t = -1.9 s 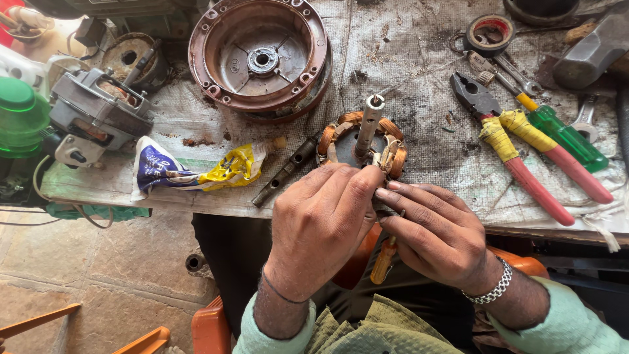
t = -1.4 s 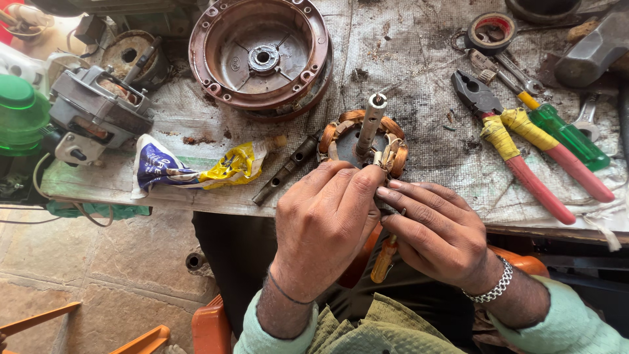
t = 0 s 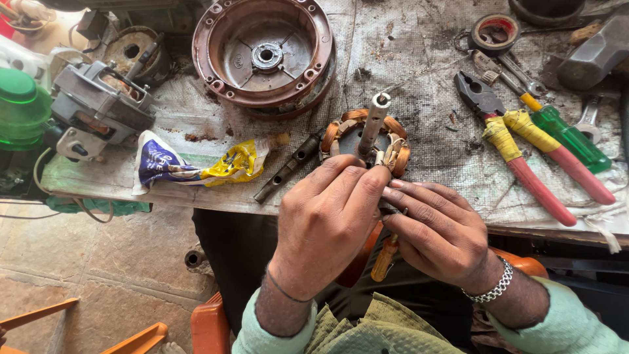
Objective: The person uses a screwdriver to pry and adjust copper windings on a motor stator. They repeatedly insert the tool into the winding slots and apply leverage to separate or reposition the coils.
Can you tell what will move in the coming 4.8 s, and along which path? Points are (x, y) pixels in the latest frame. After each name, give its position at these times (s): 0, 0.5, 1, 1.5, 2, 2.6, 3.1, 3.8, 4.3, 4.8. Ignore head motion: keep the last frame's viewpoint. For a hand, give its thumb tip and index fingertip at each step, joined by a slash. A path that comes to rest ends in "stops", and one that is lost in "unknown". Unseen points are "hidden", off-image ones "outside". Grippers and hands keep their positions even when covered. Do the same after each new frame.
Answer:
copper-wound motor stator with shaft: (365, 148) (364, 148) (365, 146) (363, 149) (365, 147) (368, 146) (377, 145) stops
yellow-handled tester screwdriver: (390, 245) (390, 245) (391, 248) (460, 270) (465, 237) (458, 231) (486, 209) (499, 189) (489, 194) (480, 202)
left hand: (376, 195)/(383, 163) (371, 188)/(374, 168) (364, 190)/(365, 164) (351, 184)/(355, 159) (365, 196)/(384, 170) (372, 209)/(396, 183) (389, 199)/(382, 178) (385, 187)/(375, 121) stops
right hand: (392, 219)/(390, 212) (394, 216)/(391, 211) (394, 218)/(391, 211) (425, 213)/(417, 195) (419, 196)/(434, 184) (413, 195)/(425, 173) (420, 190)/(430, 179) (430, 187)/(441, 172) (423, 194)/(434, 176) (417, 195)/(426, 179)

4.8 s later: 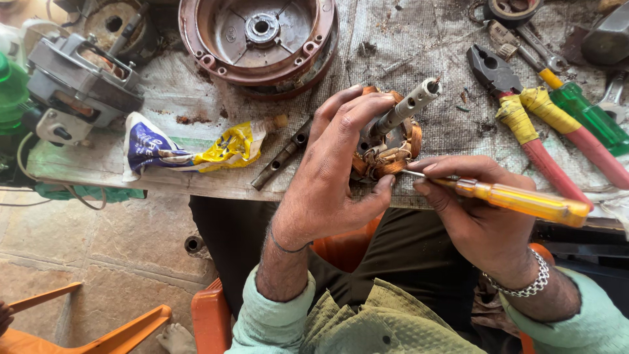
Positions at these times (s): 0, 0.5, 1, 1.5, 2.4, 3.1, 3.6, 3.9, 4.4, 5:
yellow-handled tester screwdriver: (489, 193) (492, 188) (483, 185) (484, 177) (494, 178) (490, 186) (490, 183) (484, 185) (479, 195) (475, 197)
left hand: (385, 179)/(384, 104) (392, 177)/(383, 103) (393, 177)/(384, 102) (394, 187)/(392, 161) (394, 178)/(396, 140) (391, 181)/(397, 137) (390, 179)/(397, 137) (390, 180)/(400, 132) (389, 186)/(397, 169) (386, 186)/(394, 167)
right hand: (422, 185)/(433, 169) (428, 181)/(438, 168) (426, 182)/(432, 166) (427, 183)/(439, 166) (430, 181)/(446, 164) (425, 183)/(440, 166) (425, 186)/(438, 168) (422, 185)/(432, 169) (417, 187)/(428, 174) (415, 189)/(422, 172)

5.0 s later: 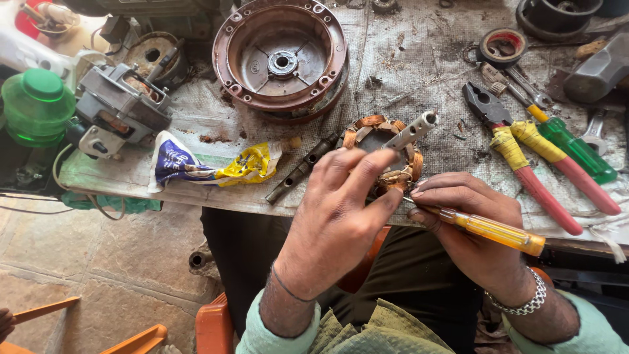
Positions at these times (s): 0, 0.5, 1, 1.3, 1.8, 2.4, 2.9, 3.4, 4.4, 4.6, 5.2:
yellow-handled tester screwdriver: (468, 221) (459, 227) (454, 240) (460, 240) (464, 237) (443, 258) (433, 256) (426, 249) (420, 244) (424, 243) (430, 246)
left hand: (387, 208)/(394, 191) (382, 218)/(389, 193) (385, 210)/(387, 198) (384, 214)/(387, 201) (386, 200)/(394, 177) (383, 207)/(390, 186) (388, 193)/(395, 175) (380, 202)/(380, 175) (387, 199)/(385, 173) stops
right hand: (414, 212)/(420, 197) (408, 218)/(421, 204) (402, 219)/(419, 210) (408, 217)/(429, 210) (412, 210)/(436, 202) (402, 219)/(421, 218) (406, 220)/(421, 218) (400, 218)/(409, 215) (396, 219)/(409, 212) (396, 215)/(409, 211) (404, 211)/(414, 213)

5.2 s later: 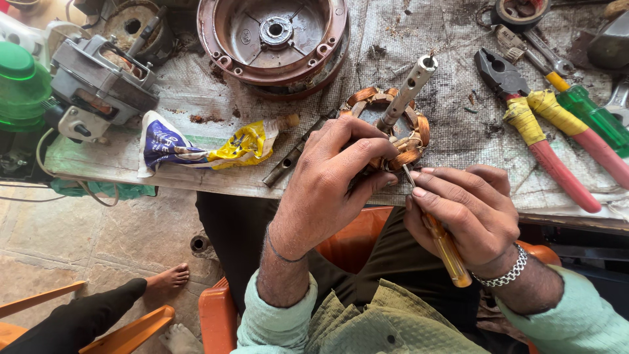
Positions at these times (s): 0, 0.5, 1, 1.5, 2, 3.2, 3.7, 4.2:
yellow-handled tester screwdriver: (436, 229) (435, 227) (436, 226) (451, 235) (435, 225) (426, 231) stops
left hand: (389, 178)/(389, 151) (390, 178)/(390, 151) (389, 179)/(389, 153) (401, 181)/(410, 157) (402, 176)/(404, 159) (383, 178)/(391, 166) stops
right hand: (408, 192)/(419, 194) (405, 193)/(418, 193) (405, 192)/(416, 191) (419, 195)/(429, 189) (403, 196)/(412, 187) stops

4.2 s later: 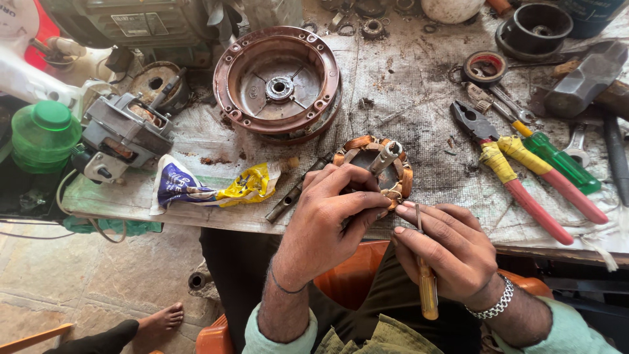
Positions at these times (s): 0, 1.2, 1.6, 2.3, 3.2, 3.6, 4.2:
left hand: (379, 216)/(384, 202) (388, 212)/(385, 199) (388, 213)/(385, 200) (373, 209)/(372, 185) (366, 211)/(365, 176) (367, 213)/(361, 189) (358, 196)/(355, 152)

